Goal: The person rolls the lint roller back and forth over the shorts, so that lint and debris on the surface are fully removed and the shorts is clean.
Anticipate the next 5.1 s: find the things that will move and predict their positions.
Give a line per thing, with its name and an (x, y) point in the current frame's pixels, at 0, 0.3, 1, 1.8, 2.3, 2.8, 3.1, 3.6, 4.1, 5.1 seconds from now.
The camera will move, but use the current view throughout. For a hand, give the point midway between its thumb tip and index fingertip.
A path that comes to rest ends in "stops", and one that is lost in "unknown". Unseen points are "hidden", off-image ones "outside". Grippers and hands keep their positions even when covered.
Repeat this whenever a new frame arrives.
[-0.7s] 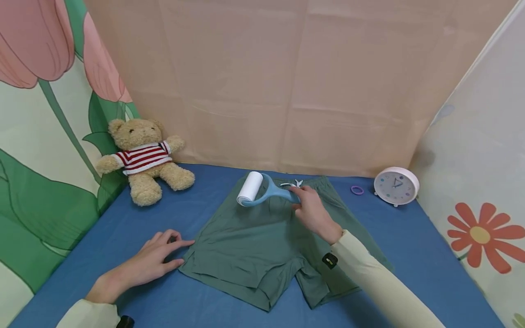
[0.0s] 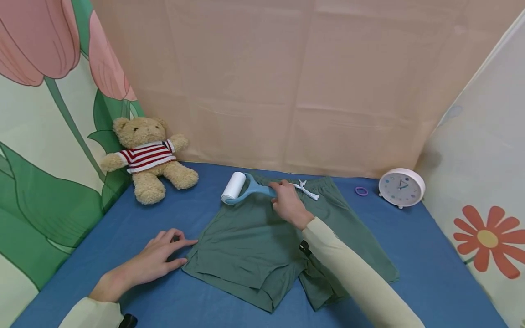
blue-handled white lint roller: (250, 188) (251, 188) (261, 190) (278, 196) (293, 198) (307, 198) (313, 199) (325, 198) (338, 200) (366, 206)
right hand: (268, 192) (268, 192) (277, 195) (296, 200) (311, 201) (324, 201) (330, 201) (344, 202) (355, 204) (384, 212)

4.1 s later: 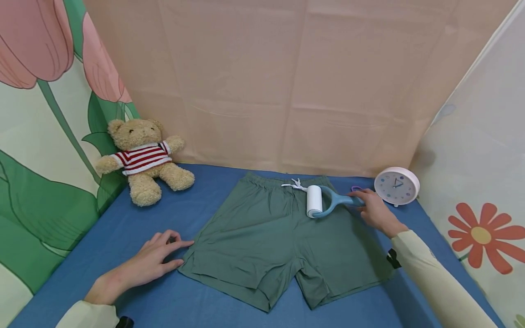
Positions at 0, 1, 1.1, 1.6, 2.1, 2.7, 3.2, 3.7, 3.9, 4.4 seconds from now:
blue-handled white lint roller: (334, 200) (361, 205) (365, 206) (375, 207) (357, 185) (292, 176) (260, 173) (257, 177) (258, 179) (267, 180)
right hand: (351, 203) (379, 210) (383, 211) (394, 213) (377, 193) (311, 183) (277, 179) (273, 180) (274, 181) (283, 181)

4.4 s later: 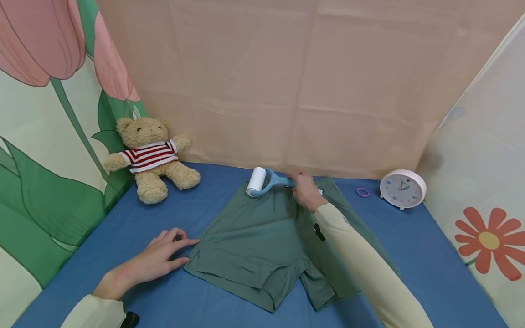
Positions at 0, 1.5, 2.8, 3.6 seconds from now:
blue-handled white lint roller: (272, 180) (308, 183) (342, 187) hidden
right hand: (289, 181) (325, 185) (359, 193) unknown

